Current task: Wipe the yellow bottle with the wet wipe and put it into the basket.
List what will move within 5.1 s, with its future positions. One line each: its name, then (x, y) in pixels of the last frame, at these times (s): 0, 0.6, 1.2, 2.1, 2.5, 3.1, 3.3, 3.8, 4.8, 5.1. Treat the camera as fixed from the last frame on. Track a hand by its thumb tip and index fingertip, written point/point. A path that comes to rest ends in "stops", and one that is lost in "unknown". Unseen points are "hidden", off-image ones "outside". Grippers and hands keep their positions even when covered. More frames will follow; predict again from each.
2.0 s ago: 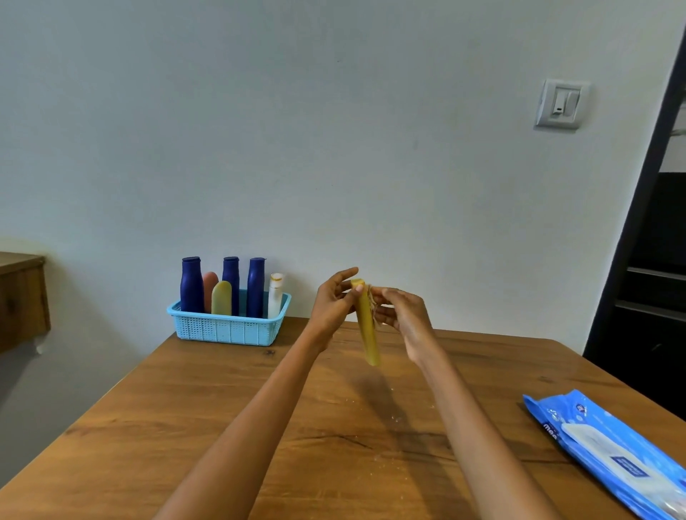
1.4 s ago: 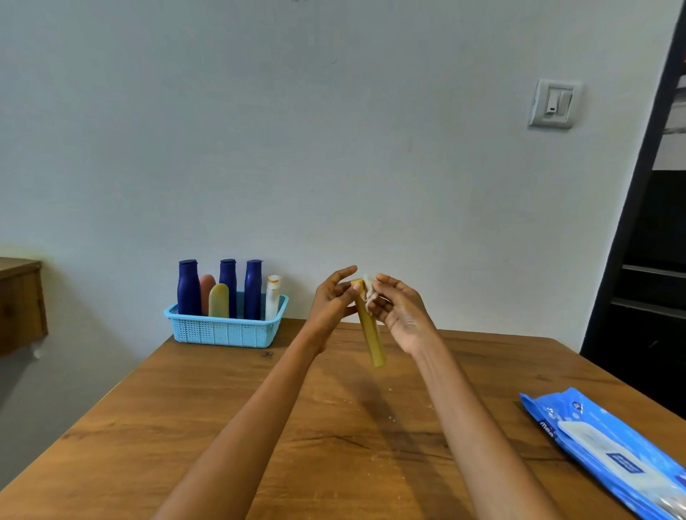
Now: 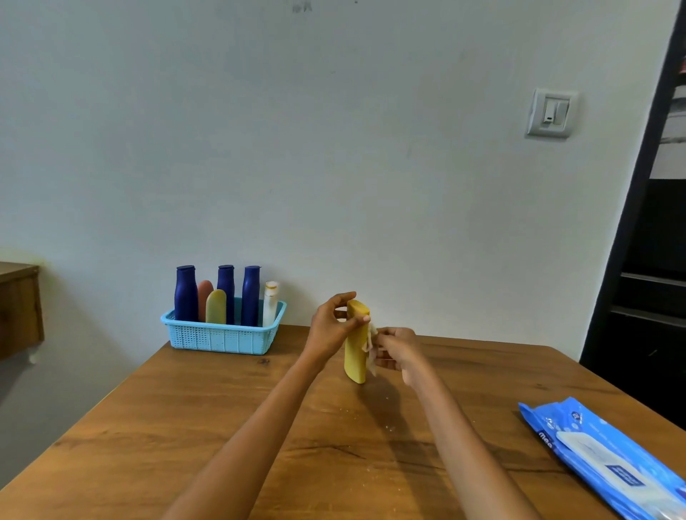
yellow bottle: (356, 342) (355, 342) (364, 347) (358, 335) (369, 322) (355, 320) (349, 308) (336, 298) (353, 306) (358, 307)
white wet wipe: (372, 348) (381, 316) (373, 343) (367, 312) (373, 299) (375, 297) (346, 285) (363, 327) (355, 344) (363, 353)
left hand: (368, 315)/(355, 292) (364, 315)/(355, 291) (364, 315)/(357, 307) (369, 309)/(358, 296) (373, 289)/(363, 281) (355, 284)/(347, 282) (345, 275)/(343, 277) (325, 265)/(319, 268) (355, 278)/(349, 263) (363, 288)/(354, 267)
right hand: (373, 333)/(368, 337) (382, 311)/(382, 309) (375, 322)/(373, 332) (368, 305)/(364, 309) (376, 292)/(371, 291) (380, 291)/(374, 285) (351, 304)/(347, 284) (376, 319)/(367, 326) (368, 318)/(363, 327) (371, 332)/(365, 343)

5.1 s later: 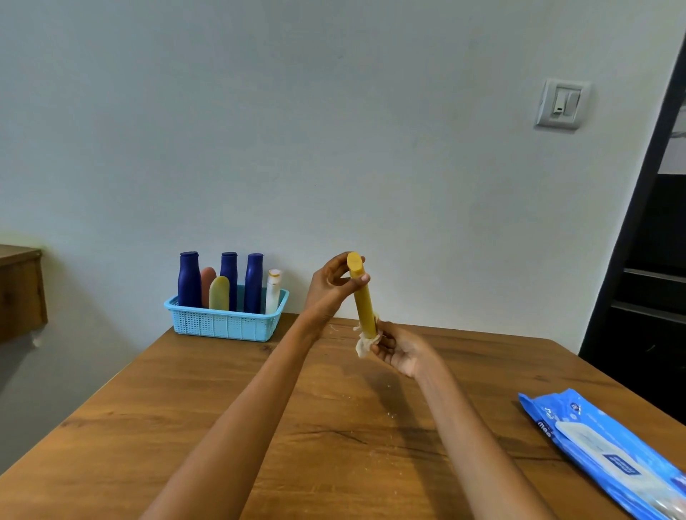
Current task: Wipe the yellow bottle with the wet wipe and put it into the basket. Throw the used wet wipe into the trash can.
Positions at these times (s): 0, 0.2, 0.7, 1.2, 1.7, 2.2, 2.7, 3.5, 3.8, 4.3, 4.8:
yellow bottle: (362, 296) (362, 296) (358, 307) (345, 316) (339, 298) (350, 307) (347, 328) (276, 258) (244, 263) (248, 293) (255, 294)
white wet wipe: (366, 342) (373, 347) (370, 278) (346, 297) (340, 339) (392, 368) (385, 430) (320, 403) stops
left hand: (367, 277)/(358, 256) (366, 278)/(357, 256) (368, 264)/(352, 272) (355, 271)/(343, 289) (344, 261)/(329, 282) (361, 263)/(344, 274) (367, 283)/(349, 286) (290, 226)/(282, 214) (261, 241)/(255, 219) (257, 275)/(251, 261) (267, 275)/(263, 259)
right hand: (374, 322)/(368, 332) (375, 327)/(373, 341) (367, 295)/(365, 281) (352, 305)/(349, 299) (350, 348)/(351, 337) (396, 348)/(388, 337) (387, 405)/(378, 389) (275, 238)/(289, 228) (240, 246)/(257, 226) (242, 284)/(254, 267) (249, 289)/(266, 274)

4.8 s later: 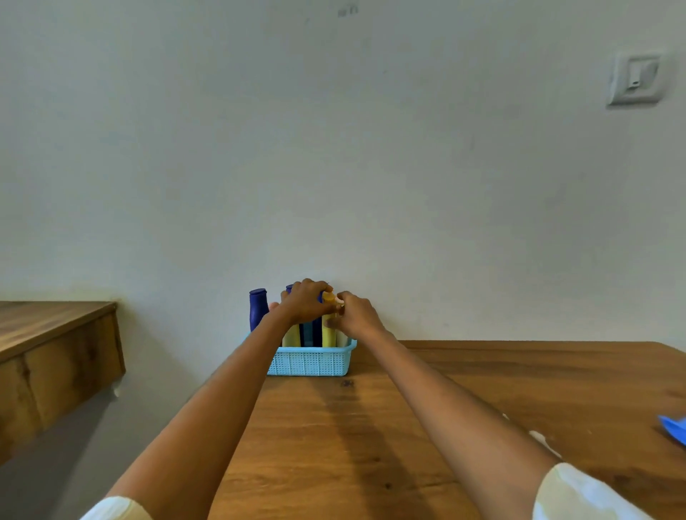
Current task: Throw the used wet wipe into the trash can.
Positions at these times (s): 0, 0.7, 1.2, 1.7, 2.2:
white wet wipe: (540, 440) (490, 454) (517, 399) (658, 407) outside
left hand: (338, 304)/(329, 288) (509, 458)/(504, 417) (519, 405)/(512, 393) outside/(682, 437) outside
right hand: (324, 321)/(336, 303) (518, 456)/(511, 427) (533, 404)/(537, 398) (683, 427)/(685, 428) outside

